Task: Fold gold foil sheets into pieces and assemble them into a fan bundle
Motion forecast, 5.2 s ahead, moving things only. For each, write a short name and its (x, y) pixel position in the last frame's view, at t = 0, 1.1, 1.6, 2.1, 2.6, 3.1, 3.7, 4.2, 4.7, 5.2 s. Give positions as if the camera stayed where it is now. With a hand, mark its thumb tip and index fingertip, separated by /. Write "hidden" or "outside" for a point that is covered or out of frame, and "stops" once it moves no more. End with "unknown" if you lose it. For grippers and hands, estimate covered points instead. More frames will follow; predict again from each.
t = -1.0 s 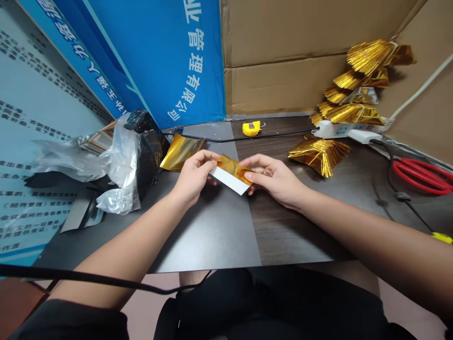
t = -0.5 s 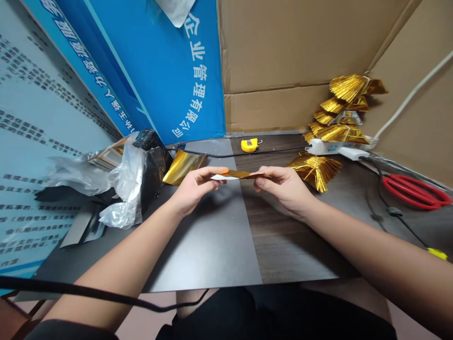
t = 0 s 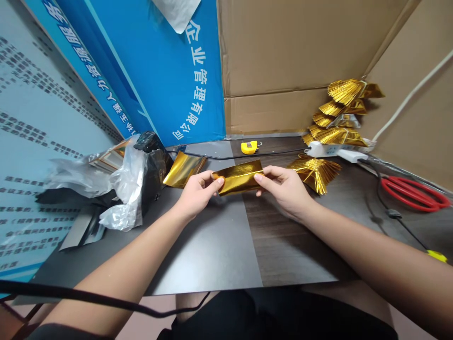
gold foil sheet with white backing: (239, 178) (237, 197) (239, 197) (235, 196) (232, 198) (233, 207) (228, 196) (226, 207) (219, 284) (234, 215)
left hand: (229, 179)/(219, 190) (225, 198)/(231, 185) (235, 209)/(238, 208) (231, 217)/(235, 211) (228, 219)/(229, 211) (229, 228)/(230, 214) (224, 217)/(228, 200) (226, 226)/(225, 214) (205, 192)/(209, 203) (221, 201)/(223, 196)
right hand: (252, 178)/(252, 180) (250, 194)/(241, 188) (252, 200)/(237, 204) (249, 211)/(238, 204) (243, 217)/(238, 209) (241, 217)/(237, 213) (240, 220)/(229, 200) (244, 247)/(228, 213) (233, 282)/(232, 290) (233, 212)/(234, 207)

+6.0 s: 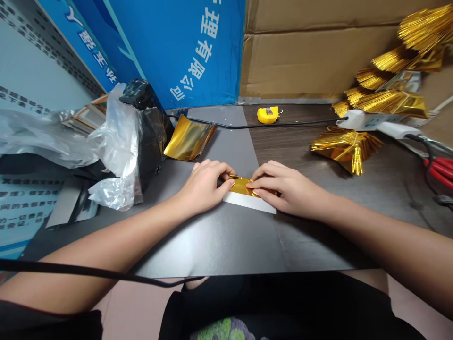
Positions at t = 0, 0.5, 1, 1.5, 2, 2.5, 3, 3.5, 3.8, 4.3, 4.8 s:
gold foil sheet with white backing: (248, 194) (249, 202) stops
left hand: (231, 181)/(233, 178) (235, 187)/(237, 187) (235, 194)/(243, 192) (233, 196)/(241, 194) (230, 195)/(236, 195) (227, 191)/(234, 199) (225, 189)/(235, 198) (227, 192)/(231, 197) stops
right hand: (256, 190)/(248, 190) (254, 196)/(244, 191) (255, 196)/(244, 189) (252, 195)/(245, 192) (252, 196)/(245, 191) (253, 195)/(244, 190) (253, 196)/(243, 190) (254, 196)/(244, 191) (255, 197)/(242, 192) (255, 196)/(244, 190) (256, 197)/(238, 193)

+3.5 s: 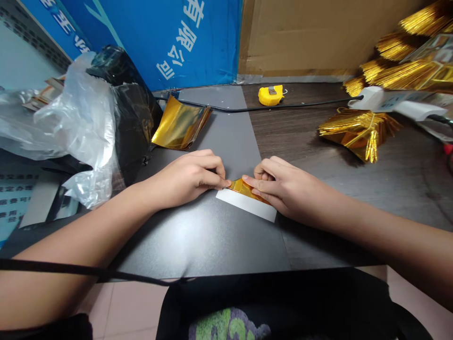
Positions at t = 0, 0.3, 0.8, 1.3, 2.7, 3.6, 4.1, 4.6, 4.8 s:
gold foil sheet with white backing: (246, 198) (246, 198) (246, 199) (247, 199) (247, 198) (242, 213) (235, 211) (248, 216) (250, 224)
left hand: (224, 184)/(228, 190) (222, 181)/(229, 190) (224, 182)/(231, 190) (221, 182)/(230, 186) (213, 176)/(225, 181) (224, 188)/(227, 184) (227, 187)/(239, 179) (245, 293)/(243, 246) (255, 274)/(243, 267)
right hand: (254, 189)/(242, 183) (255, 189)/(241, 184) (256, 189)/(243, 182) (256, 189)/(236, 185) (257, 190)/(231, 186) (256, 211)/(242, 199) (262, 214)/(246, 206) unknown

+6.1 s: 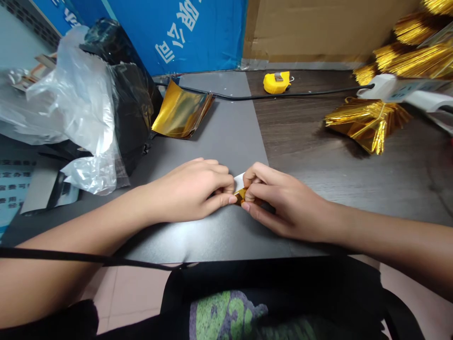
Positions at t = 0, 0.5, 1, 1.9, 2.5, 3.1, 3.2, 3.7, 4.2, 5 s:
left hand: (235, 197)/(224, 201) (234, 191)/(221, 198) (234, 191)/(218, 199) (234, 192)/(220, 190) (232, 194)/(234, 194) (232, 195)/(236, 205) (232, 195)/(237, 204) (229, 194)/(234, 205) stops
right hand: (247, 202)/(252, 210) (248, 197)/(258, 210) (247, 196)/(260, 209) (245, 200)/(244, 208) (248, 209)/(245, 208) (258, 217)/(247, 210) (258, 218)/(249, 210) (258, 216)/(254, 216) (255, 211)/(253, 214) (258, 222)/(247, 217)

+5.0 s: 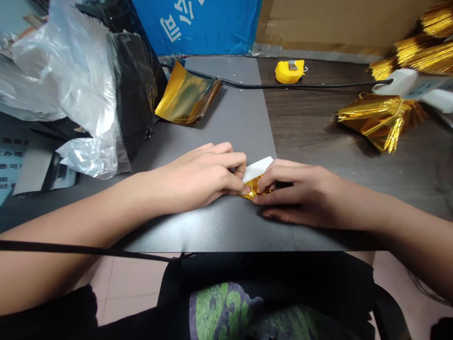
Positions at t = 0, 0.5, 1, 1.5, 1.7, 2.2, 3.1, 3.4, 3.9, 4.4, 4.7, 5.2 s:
gold foil sheet with white backing: (253, 180) (255, 181) (255, 181) (260, 176) (259, 178) (254, 195) (254, 213) (257, 200) stops
left hand: (237, 186)/(235, 197) (237, 186)/(235, 197) (237, 187)/(236, 196) (248, 202)/(247, 197) (252, 219)/(259, 201) (249, 255)/(249, 221) (265, 253)/(243, 249) (265, 237)/(256, 232) (259, 220)/(252, 222) (253, 217)/(248, 218) (252, 216)/(250, 217) (253, 213)/(248, 212)
right hand: (266, 215)/(254, 209) (269, 218)/(262, 217) (267, 216)/(256, 216) (274, 203)/(267, 201) (273, 201)/(268, 200) (266, 209)/(264, 210) (271, 245)/(273, 239) (270, 227)/(267, 223) (268, 223)/(266, 224) (269, 222)/(269, 225) (266, 223)/(267, 224) (265, 223)/(267, 224)

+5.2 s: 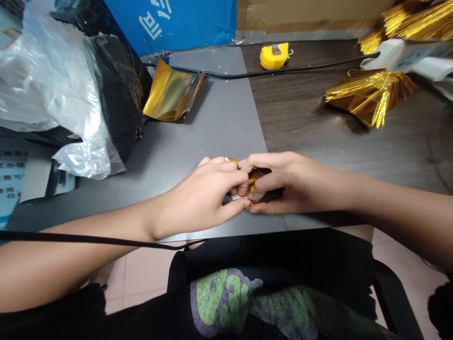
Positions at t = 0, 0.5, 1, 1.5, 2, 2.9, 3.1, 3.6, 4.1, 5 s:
gold foil sheet with white backing: (244, 184) (247, 185) (245, 184) (244, 184) (247, 178) (253, 190) (253, 193) (254, 194) (244, 184) (239, 181)
left hand: (243, 199)/(239, 199) (246, 200)/(231, 197) (244, 201)/(231, 198) (233, 187)/(225, 180) (235, 184)/(235, 183) (245, 206)/(259, 188) (248, 207)/(253, 194) (247, 206)/(249, 193) (240, 195)/(242, 186) (238, 194)/(236, 178)
right hand: (254, 207)/(256, 208) (251, 207)/(256, 207) (248, 206)/(255, 205) (259, 205)/(263, 203) (273, 177)/(264, 178) (266, 167)/(264, 160) (263, 168)/(264, 163) (270, 163)/(265, 159) (268, 254)/(251, 225) (250, 206)/(248, 207)

